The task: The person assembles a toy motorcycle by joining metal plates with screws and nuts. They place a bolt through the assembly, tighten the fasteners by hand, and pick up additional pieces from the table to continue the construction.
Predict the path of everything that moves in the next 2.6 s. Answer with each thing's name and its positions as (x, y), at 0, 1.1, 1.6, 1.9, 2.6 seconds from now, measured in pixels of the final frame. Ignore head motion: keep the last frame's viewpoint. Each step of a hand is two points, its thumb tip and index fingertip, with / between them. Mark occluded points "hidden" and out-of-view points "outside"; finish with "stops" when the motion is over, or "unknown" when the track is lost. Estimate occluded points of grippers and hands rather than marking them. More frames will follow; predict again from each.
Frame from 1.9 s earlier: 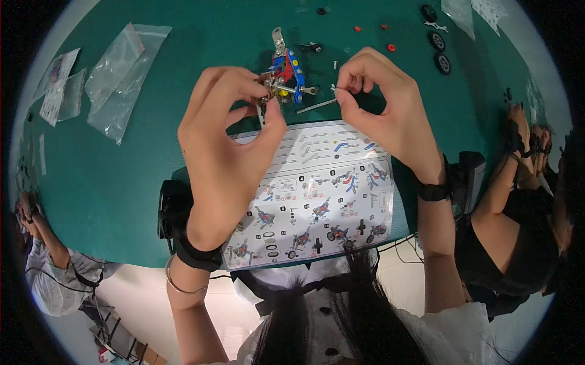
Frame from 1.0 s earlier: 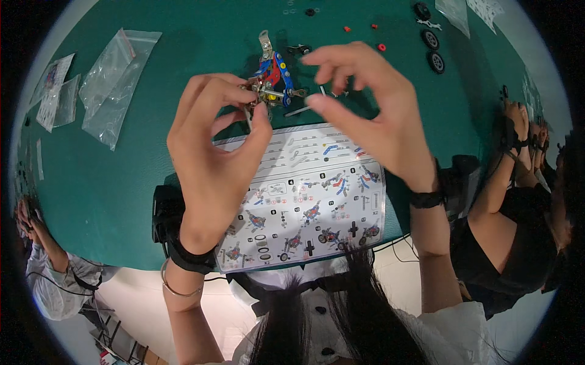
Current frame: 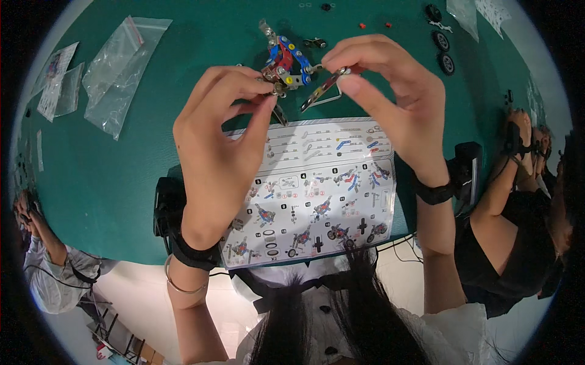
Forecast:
metal strip with long bolt: (324, 89) (329, 103) (320, 90) (314, 96) hidden
small silver nut: (275, 91) (240, 69) hidden hidden hidden
left hand: (268, 103)/(267, 88) (239, 81)/(234, 68) (319, 94)/(311, 77) (311, 106)/(304, 94) (320, 118)/(310, 106)
right hand: (342, 87)/(332, 66) (343, 95)/(335, 83) (325, 90)/(317, 77) (320, 89)/(319, 74) (327, 95)/(329, 83)

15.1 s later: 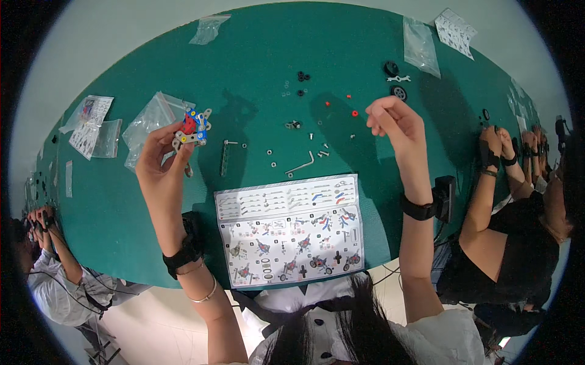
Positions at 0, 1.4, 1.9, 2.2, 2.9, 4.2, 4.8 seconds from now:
red and blue toy motorcycle assembly: (192, 129) (210, 146) (212, 148) (217, 145) (260, 145) (272, 137) (256, 126)
small metal bracket with black cap: (293, 125) (297, 162) (301, 163) (298, 170) (293, 163) (298, 155) (301, 149)
left hand: (190, 143)/(180, 125) (212, 152)/(204, 136) (208, 150)/(201, 138) (212, 147)/(205, 132) (254, 152)/(237, 133) (270, 178)/(252, 136) (248, 164)/(235, 126)
right hand: (376, 110)/(369, 114) (303, 162)/(301, 154) (307, 164)/(303, 153) (302, 167)/(297, 158) (299, 168)/(291, 154) (303, 165)/(299, 146) (307, 156)/(302, 142)

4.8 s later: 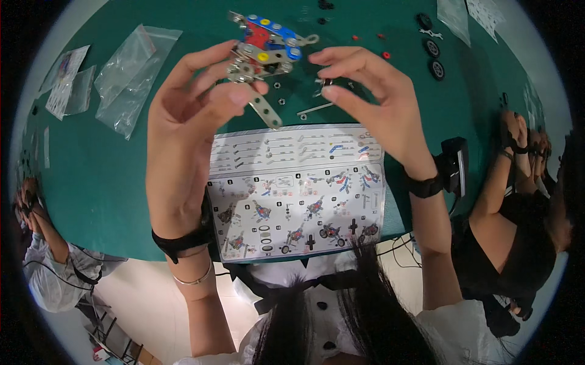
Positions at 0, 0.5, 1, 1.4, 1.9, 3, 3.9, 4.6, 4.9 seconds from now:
red and blue toy motorcycle assembly: (264, 48) (174, 43) (182, 66) (179, 86) stops
metal strip with long bolt: (214, 92) (214, 92) (214, 92) (214, 92) (289, 86) (323, 95) (332, 87) (326, 97) (341, 88)
small metal bracket with black cap: (325, 84) (341, 79) (340, 79) (336, 79) (311, 107) (330, 97) (337, 92) (345, 92) (349, 92)
left hand: (250, 97)/(234, 49) (170, 75)/(157, 45) (176, 89)/(169, 72) (209, 97)/(203, 91) (287, 106)/(277, 100) (309, 122)/(308, 103) (320, 117)/(318, 101) (317, 132)/(311, 107) (316, 130)/(305, 101)
right hand: (330, 95)/(326, 75) (347, 88)/(346, 75) (345, 87)/(346, 75) (342, 90)/(341, 75) (313, 122)/(315, 97) (332, 112)/(335, 89) (337, 88)/(341, 62) (326, 82)/(344, 53) (324, 99)/(344, 63)

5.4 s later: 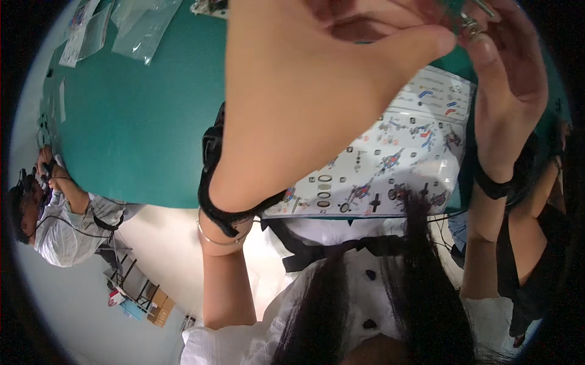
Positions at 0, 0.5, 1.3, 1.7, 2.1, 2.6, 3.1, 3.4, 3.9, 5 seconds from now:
metal strip with long bolt: (472, 18) (413, 25) (407, 23) (417, 13) (412, 13) (416, 30) (436, 26) (438, 25) (428, 16) (418, 35)
small metal bracket with black cap: (472, 30) (427, 44) (421, 50) (429, 31) (441, 30) hidden hidden hidden (435, 28) (440, 52)
left hand: (419, 33)/outside (413, 54)/(399, 19) (407, 47)/(396, 22) (464, 44)/(448, 10) (452, 60)/(437, 25) (437, 68)/(425, 34) (416, 62)/(408, 34) (409, 59)/(402, 31) (405, 56)/(399, 27) (408, 28)/(399, 3)
right hand: (464, 11)/outside (428, 58)/(433, 24) (420, 70)/(435, 39) (434, 52)/(439, 25) (442, 51)/(435, 30) (422, 25)/(426, 33) (439, 20)/(442, 28) (434, 13)/(445, 19) (427, 12)/(438, 12) (441, 72)/(457, 68)

